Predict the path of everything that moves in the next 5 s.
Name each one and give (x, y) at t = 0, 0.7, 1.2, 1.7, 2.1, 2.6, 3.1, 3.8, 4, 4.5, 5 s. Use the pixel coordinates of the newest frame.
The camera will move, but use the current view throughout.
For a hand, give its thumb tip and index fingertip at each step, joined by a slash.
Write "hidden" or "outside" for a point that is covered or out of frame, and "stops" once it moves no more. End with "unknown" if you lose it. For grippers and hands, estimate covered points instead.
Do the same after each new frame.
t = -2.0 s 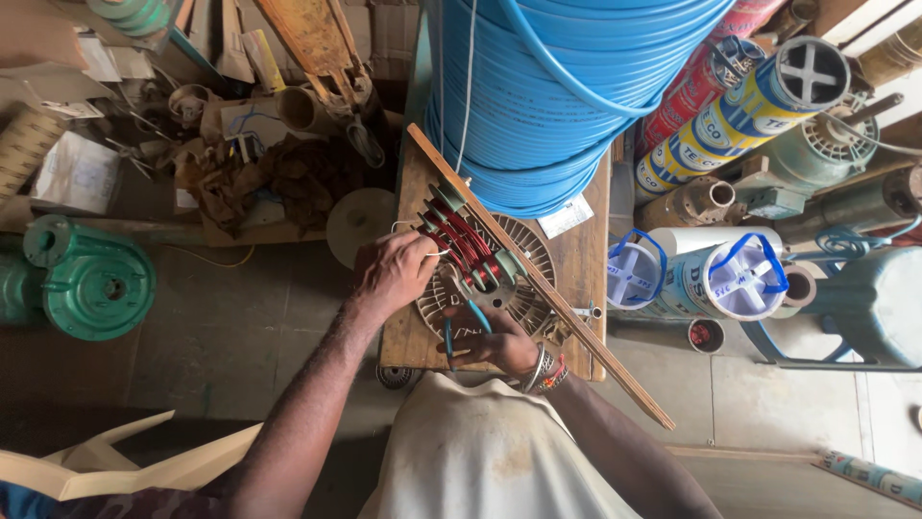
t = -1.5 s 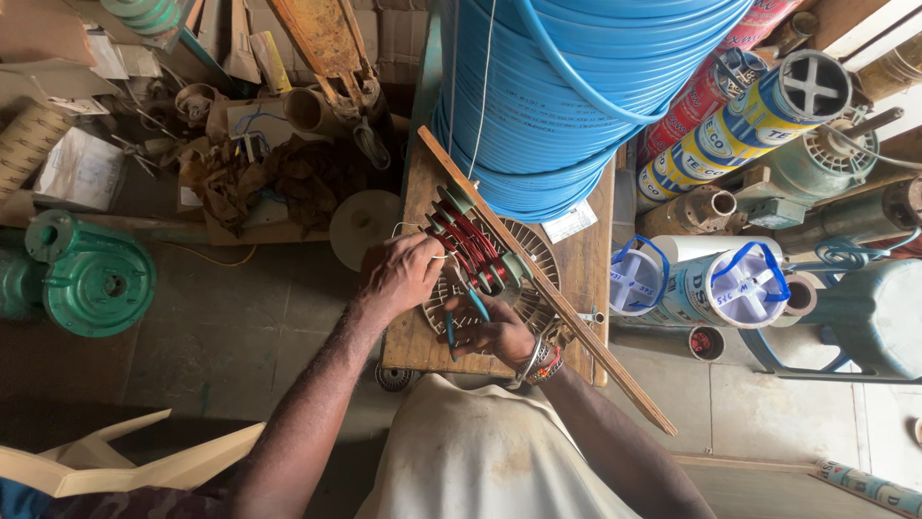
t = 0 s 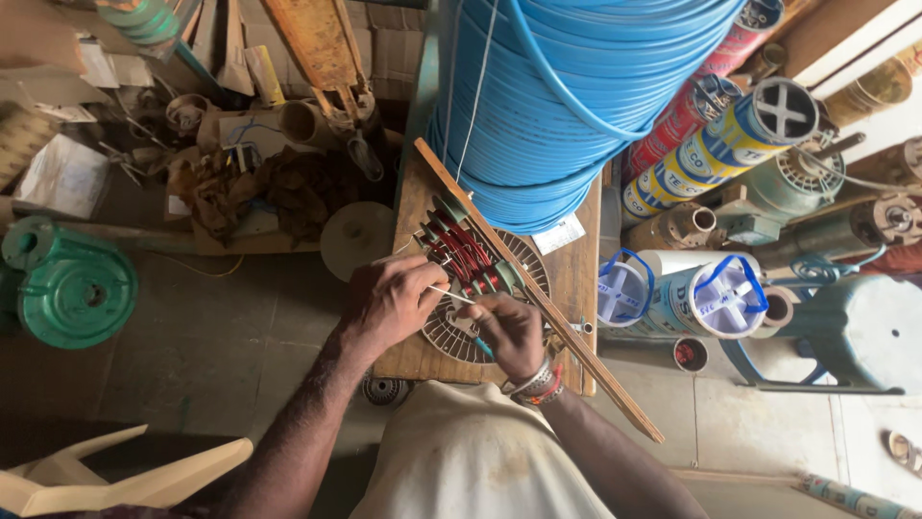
wooden winding former with red wire coils: (507, 262) (507, 262) (490, 237) (486, 234) (484, 229) (485, 231) (485, 231) (487, 231) (487, 230) (484, 230) (475, 221)
long white string: (474, 118) (467, 108) (482, 96) stops
left hand: (445, 289)/(440, 280) (472, 318)/(470, 311) (457, 240)/(447, 245) (460, 243)/(452, 242) (460, 242)/(452, 242) (461, 238)/(446, 250) (444, 242)/(444, 249) (442, 238)/(446, 244) (447, 235)/(448, 245) (458, 247)/(458, 247) (458, 253)/(454, 250)
right hand: (467, 309)/(463, 305) (483, 324)/(485, 315) (476, 280)/(475, 263) (470, 270)/(469, 255) (472, 268)/(475, 246) (471, 270)/(470, 254) (467, 268)/(472, 256) (467, 273)/(464, 258) (472, 260)/(470, 254) (478, 261)/(469, 253) (476, 248)/(472, 239)

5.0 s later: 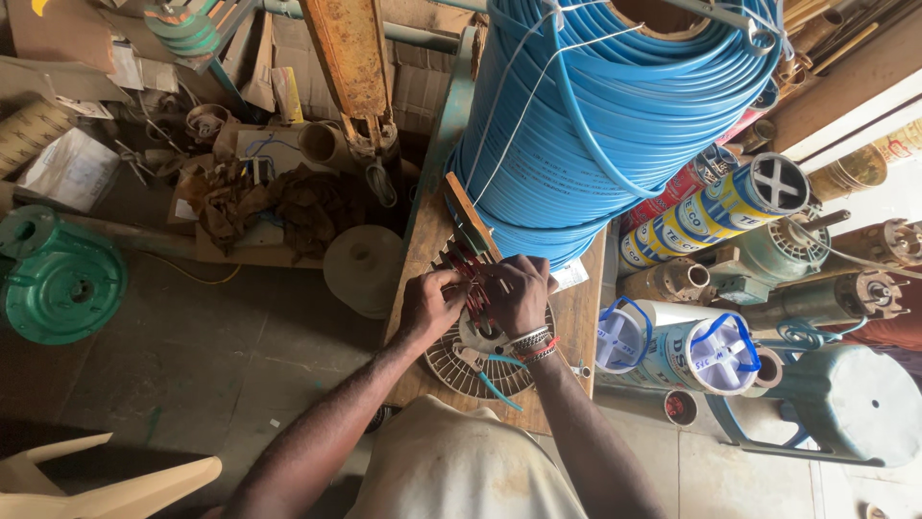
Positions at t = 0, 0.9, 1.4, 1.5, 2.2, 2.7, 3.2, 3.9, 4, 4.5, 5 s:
wooden winding former with red wire coils: (490, 257) (485, 251) (485, 249) (487, 250) (489, 253) (488, 253) (484, 250) (483, 251) (483, 251) (487, 255) (500, 286)
left hand: (468, 286)/(464, 282) (461, 285)/(456, 280) (462, 284)/(459, 281) (466, 283)/(462, 281) (472, 280)/(476, 279) (469, 282)/(467, 281) (469, 288)/(465, 284) (466, 286)/(461, 281) (467, 286)/(461, 278) (478, 290)/(463, 261) (475, 294)/(470, 282)
right hand: (486, 283)/(483, 274) (473, 292)/(464, 270) (479, 296)/(470, 281) (481, 289)/(474, 281) (488, 295)/(483, 285) (488, 282)/(488, 271) (480, 292)/(474, 274) (476, 289)/(472, 273) (481, 289)/(474, 272) (481, 312)/(489, 281) (510, 372)/(512, 357)

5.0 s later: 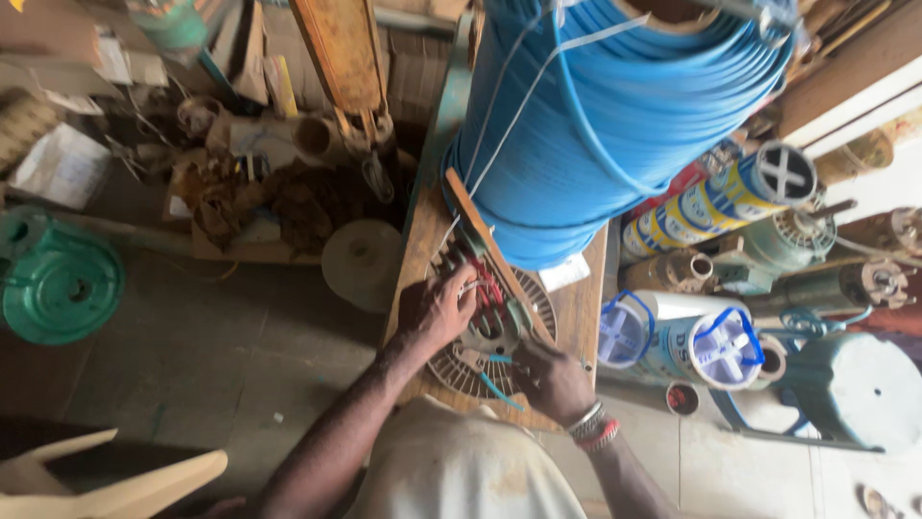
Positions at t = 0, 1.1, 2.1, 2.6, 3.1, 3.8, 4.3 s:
blue-handled cutting pliers: (487, 368) (497, 380) (473, 335) (483, 343) (475, 334) (467, 323) (476, 348)
long white string: (497, 147) (498, 132) (495, 128) (489, 125) (486, 123) (479, 122) (490, 132)
left hand: (475, 291)/(470, 279) (471, 270)/(465, 271) (454, 265)/(447, 263) (458, 271)/(463, 273) (449, 257)/(444, 264) (447, 261)/(436, 270) (427, 239)/(425, 237)
right hand: (511, 369)/(514, 354) (511, 398)/(494, 388) (493, 373)/(457, 336) (504, 383)/(467, 344) (496, 373)/(458, 333) (478, 359)/(455, 316) (479, 373)/(469, 359)

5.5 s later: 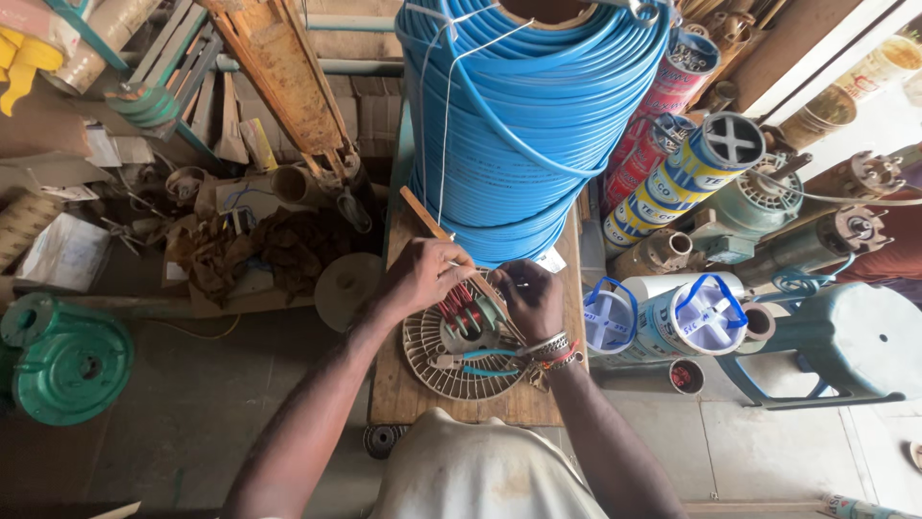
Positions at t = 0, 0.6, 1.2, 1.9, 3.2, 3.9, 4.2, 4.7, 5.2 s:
wooden winding former with red wire coils: (480, 294) (464, 287) (452, 288) (464, 295) (459, 287) (462, 290) (461, 291) (456, 284) (471, 298)
left hand: (471, 270)/(466, 268) (445, 273)/(450, 275) (466, 276)/(462, 272) (456, 262)/(457, 259) (442, 284)/(439, 285) (441, 280)/(437, 281) (440, 281)/(436, 281) (439, 277)/(436, 276) (445, 288)/(441, 290)
right hand: (497, 275)/(499, 274) (467, 304)/(470, 293) (467, 301)/(457, 281) (470, 282)/(473, 274) (452, 287)/(443, 270) (454, 281)/(449, 270) (450, 283)/(441, 264) (459, 308)/(444, 277) (464, 282)/(462, 273)

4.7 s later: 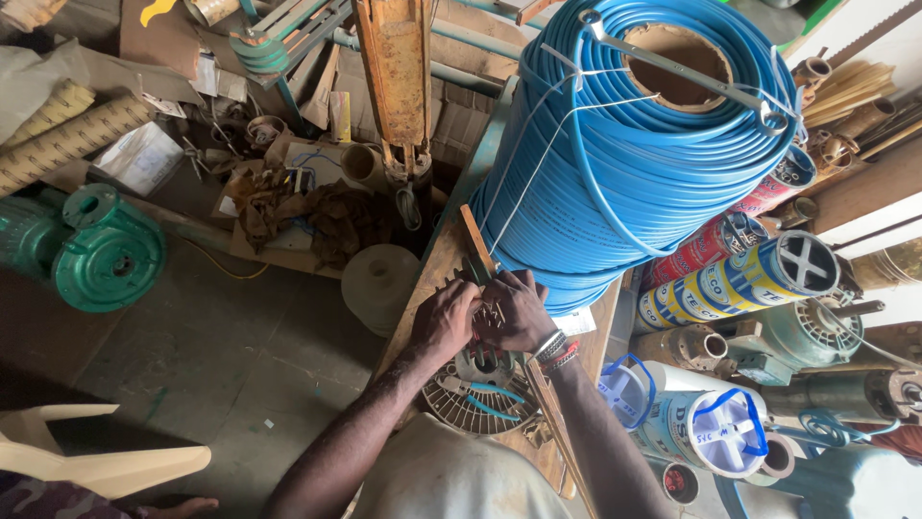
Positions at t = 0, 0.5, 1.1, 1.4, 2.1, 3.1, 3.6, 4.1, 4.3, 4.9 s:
wooden winding former with red wire coils: (490, 310) (500, 329) (502, 330) (500, 330) (499, 325) (493, 324) (494, 325) (498, 323) (497, 323) (512, 330)
left hand: (477, 298)/(475, 297) (481, 312)/(476, 312) (483, 322)/(477, 319) (477, 311)/(468, 302) (490, 305)/(486, 307) (472, 319)/(474, 302) (477, 313)/(475, 309) (477, 317)/(473, 311) (480, 314)/(475, 308) (478, 309)/(493, 308)
right hand: (486, 334)/(482, 300) (500, 311)/(501, 302) (505, 312)/(505, 306) (505, 310)/(506, 305) (502, 318)/(499, 309) (494, 324)/(489, 308) (493, 318)/(492, 306) (501, 323)/(513, 305) (506, 317)/(516, 303) (497, 418)/(489, 403)

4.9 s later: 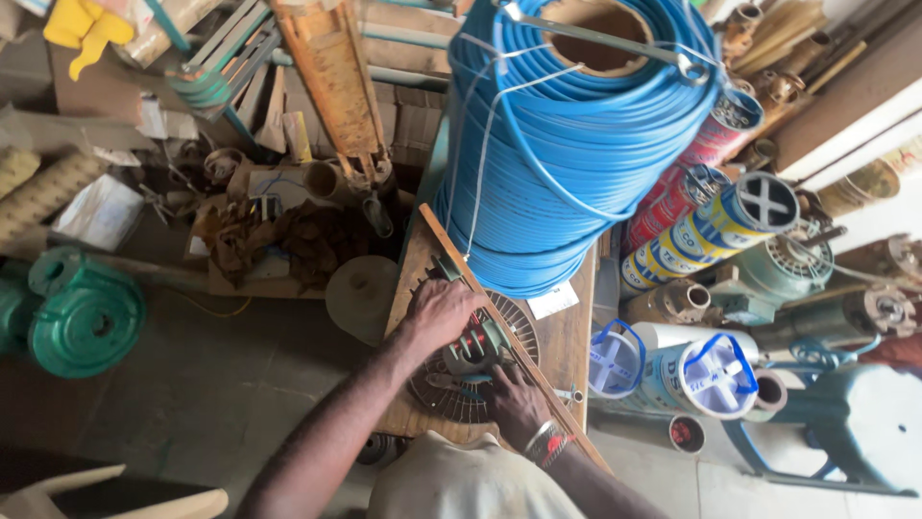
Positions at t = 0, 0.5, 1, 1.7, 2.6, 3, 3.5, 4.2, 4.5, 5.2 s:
blue-handled cutting pliers: (470, 382) (483, 395) (493, 368) (462, 344) (514, 408) (532, 429) stops
wooden winding former with red wire coils: (493, 319) (488, 314) (488, 314) (488, 314) (488, 314) (488, 314) (500, 317) (487, 344) (483, 340) (478, 337)
long white string: (481, 173) (476, 167) (488, 173) (476, 168) (443, 229) (419, 222) (461, 172) stops
small metal socket wrench: (569, 395) (569, 395) (569, 395) (569, 395) (569, 395) (569, 395) hidden hidden hidden (526, 305)
left hand: (459, 304)/(473, 301) (451, 284)/(455, 288) (449, 270)/(439, 290) (451, 289)/(445, 289) (338, 162)/(334, 163) (302, 161)/(287, 121) (438, 266)/(443, 252) (460, 336)/(429, 300) (457, 317)/(433, 295) (452, 305)/(436, 263)
right hand: (496, 407)/(486, 394) (500, 414)/(498, 412) (492, 407)/(476, 387) (477, 381)/(440, 340) (533, 468)/(527, 464) (541, 438)/(530, 420) (568, 421)/(589, 403) (577, 418)/(586, 414) (559, 367)/(563, 342) (532, 298)/(522, 298)

